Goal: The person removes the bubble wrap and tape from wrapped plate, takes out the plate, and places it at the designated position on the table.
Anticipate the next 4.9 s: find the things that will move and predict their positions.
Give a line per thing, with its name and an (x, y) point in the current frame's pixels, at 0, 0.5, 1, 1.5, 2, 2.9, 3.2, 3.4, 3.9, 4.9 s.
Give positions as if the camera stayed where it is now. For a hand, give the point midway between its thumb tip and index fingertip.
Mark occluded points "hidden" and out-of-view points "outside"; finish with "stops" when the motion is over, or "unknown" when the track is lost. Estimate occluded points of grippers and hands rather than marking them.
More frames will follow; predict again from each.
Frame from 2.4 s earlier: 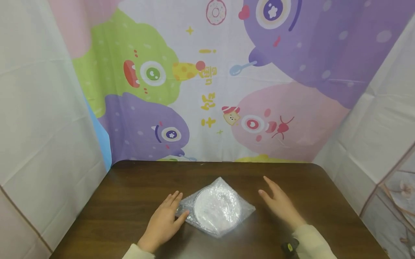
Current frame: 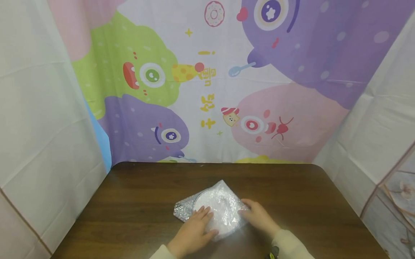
left hand: (213, 216) (223, 216) (227, 222) (226, 224) (226, 222) (222, 223) (222, 223) (221, 223) (220, 221) (221, 210)

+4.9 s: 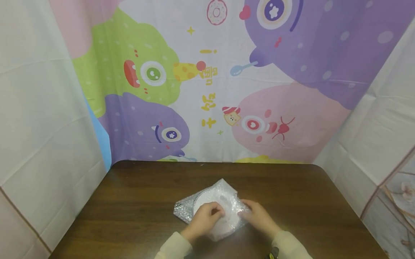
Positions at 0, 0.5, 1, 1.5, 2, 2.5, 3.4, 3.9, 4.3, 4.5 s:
left hand: (221, 209) (215, 194) (207, 183) (197, 183) (190, 186) (187, 185) (187, 183) (190, 187) stops

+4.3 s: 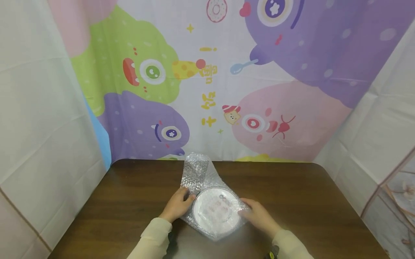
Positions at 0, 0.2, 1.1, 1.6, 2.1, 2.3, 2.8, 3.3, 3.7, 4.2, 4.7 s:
left hand: (190, 188) (190, 188) (196, 204) unknown

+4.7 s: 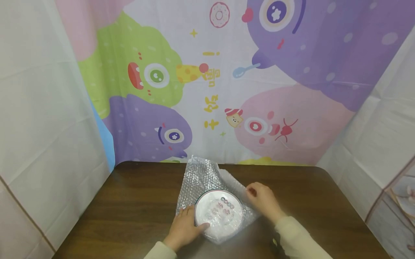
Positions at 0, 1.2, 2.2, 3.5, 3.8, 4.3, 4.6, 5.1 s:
right hand: (243, 189) (252, 189) (252, 180) (241, 193) (242, 190) (237, 187) (232, 191) (230, 196)

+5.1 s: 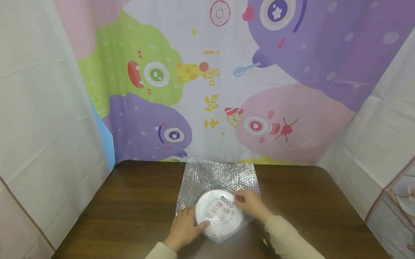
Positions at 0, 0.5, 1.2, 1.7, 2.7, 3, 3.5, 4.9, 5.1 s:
right hand: (230, 196) (229, 197) (231, 196) (234, 194) (246, 198) (253, 204) (258, 219) (250, 229) (250, 224)

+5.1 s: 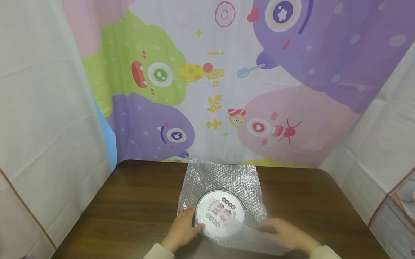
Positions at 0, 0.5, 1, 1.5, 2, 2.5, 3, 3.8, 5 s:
right hand: (252, 226) (254, 205) (250, 196) (246, 200) (245, 204) stops

